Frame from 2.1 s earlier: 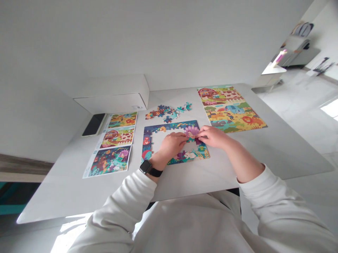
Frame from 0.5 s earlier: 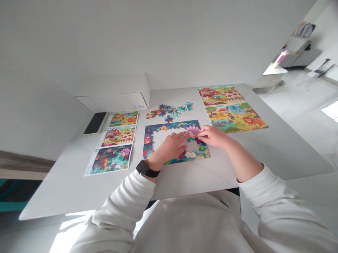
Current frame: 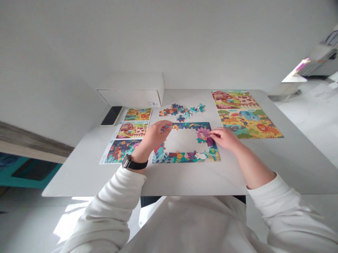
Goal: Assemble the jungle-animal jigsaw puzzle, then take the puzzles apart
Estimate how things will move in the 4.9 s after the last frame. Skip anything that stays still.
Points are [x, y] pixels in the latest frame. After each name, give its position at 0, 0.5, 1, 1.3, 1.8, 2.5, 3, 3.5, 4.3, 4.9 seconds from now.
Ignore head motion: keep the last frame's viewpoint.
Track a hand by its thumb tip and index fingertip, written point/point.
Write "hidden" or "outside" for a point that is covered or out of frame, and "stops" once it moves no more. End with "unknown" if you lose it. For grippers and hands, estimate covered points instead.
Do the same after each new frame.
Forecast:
light teal puzzle piece: [194, 110] [194, 110] [194, 110] [194, 110] [191, 113] [191, 132] [188, 137] [189, 143] [190, 142] [191, 141]
left hand: [170, 128]/[172, 125] [171, 132]/[173, 132] [170, 131]/[174, 131] [169, 131]/[173, 130] [169, 131]/[173, 129] [188, 134]/[186, 134] [184, 136]/[184, 134] [186, 139]/[185, 134] [187, 140]/[186, 140] [185, 143]/[186, 140]
right hand: [211, 135]/[207, 135] [214, 126]/[216, 136] [211, 119]/[209, 115] [196, 117]/[196, 115] [190, 119]/[191, 114] [193, 132]/[193, 129] [194, 139]/[190, 133] [192, 144]/[188, 140] [192, 141]/[192, 139] [193, 140]/[194, 137]

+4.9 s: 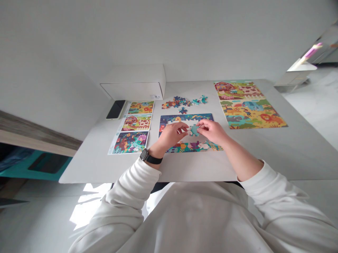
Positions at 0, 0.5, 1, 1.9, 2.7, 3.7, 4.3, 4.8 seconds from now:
light teal puzzle piece: [194, 131] [193, 131] [186, 133] [189, 133] [193, 134] [196, 136] stops
left hand: [188, 133]/[189, 130] [188, 132]/[188, 132] [181, 134]/[182, 134] [183, 135]/[183, 134] [187, 136]/[188, 135] [191, 139]/[191, 138] stops
right hand: [196, 130]/[196, 128] [196, 128]/[195, 128] [199, 125]/[198, 124] [206, 120]/[204, 118] [203, 122]/[202, 121] [199, 135]/[198, 134] stops

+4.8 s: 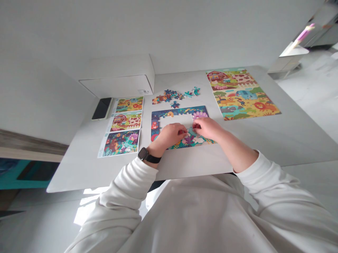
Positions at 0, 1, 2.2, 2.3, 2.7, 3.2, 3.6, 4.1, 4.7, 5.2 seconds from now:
dark blue puzzle piece: [175, 105] [175, 105] [175, 105] [175, 105] [175, 105] [175, 105] [174, 104] [178, 104] [184, 115] [181, 118]
left hand: [185, 134]/[186, 134] [179, 126]/[179, 127] [191, 143]/[193, 137] [189, 136]/[189, 134] [169, 116]/[161, 130] [172, 121]/[167, 133] [185, 133]/[179, 141] [185, 132]/[178, 141] [182, 122]/[180, 124] [176, 118]/[175, 124]
right hand: [194, 130]/[192, 129] [193, 134]/[192, 133] [200, 122]/[199, 121] [202, 119]/[199, 117] [203, 111]/[200, 110] [180, 106]/[180, 105] [173, 110]/[174, 106] [176, 104]/[176, 100] [185, 112]/[188, 110] [185, 120]/[187, 115]

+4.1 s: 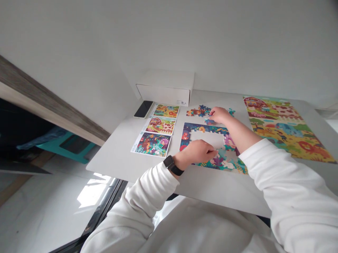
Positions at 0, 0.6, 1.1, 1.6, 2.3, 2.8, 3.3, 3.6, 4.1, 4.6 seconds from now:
dark blue puzzle piece: [211, 120] [223, 136] [217, 137] [216, 138] [215, 139] [213, 143] [213, 141] [215, 141] stops
left hand: [217, 152]/[207, 158] [217, 142]/[213, 142] [212, 136]/[208, 141] [205, 129]/[203, 135] [206, 136]/[201, 139] [209, 143]/[207, 146] [207, 140]/[204, 146] [212, 144]/[206, 149] [213, 145]/[205, 149] [207, 141]/[207, 145]
right hand: [208, 120]/[209, 116] [226, 134]/[226, 131] [221, 140]/[221, 134] [219, 143]/[218, 136] [218, 143]/[217, 137] [216, 145]/[213, 139] [216, 149]/[214, 137] [219, 142]/[218, 136] [220, 140]/[220, 137] [221, 139]/[221, 136]

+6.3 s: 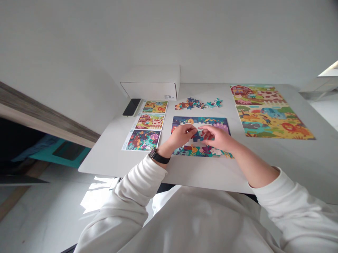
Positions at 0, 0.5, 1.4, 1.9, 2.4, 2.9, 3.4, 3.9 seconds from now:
teal-green patterned puzzle piece: [218, 104] [218, 104] [218, 104] [218, 104] [218, 104] [218, 102] [216, 131] [210, 132]
left hand: [196, 130]/[196, 134] [194, 138]/[195, 131] [191, 136]/[192, 131] [192, 123]/[184, 137] [191, 125]/[190, 133] [190, 125]/[189, 133] [203, 130]/[201, 133] [203, 131]/[202, 134]
right hand: [202, 142]/[198, 131] [202, 139]/[200, 130] [211, 128]/[209, 123] [226, 109]/[227, 119] unknown

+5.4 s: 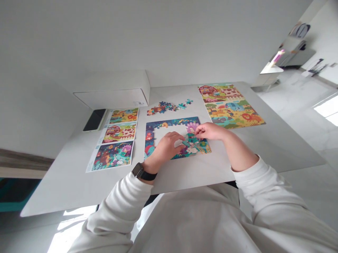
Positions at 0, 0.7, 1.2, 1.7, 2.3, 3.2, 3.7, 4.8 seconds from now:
teal-green patterned puzzle piece: [194, 138] [193, 139] [193, 139] [193, 138] [189, 135] [187, 138] [190, 137] [192, 139]
left hand: [184, 145]/[185, 141] [186, 152]/[189, 144] [185, 152]/[189, 144] [185, 152]/[188, 143] [185, 141]/[182, 132] [185, 139]/[184, 138] [181, 139]/[182, 134] [185, 151]/[189, 144]
right hand: [194, 139]/[195, 137] [197, 139]/[196, 138] [197, 140]/[196, 138] [197, 138]/[197, 138] [191, 135]/[193, 133] [187, 134]/[187, 132] [194, 138]/[194, 138] [196, 139]/[195, 138]

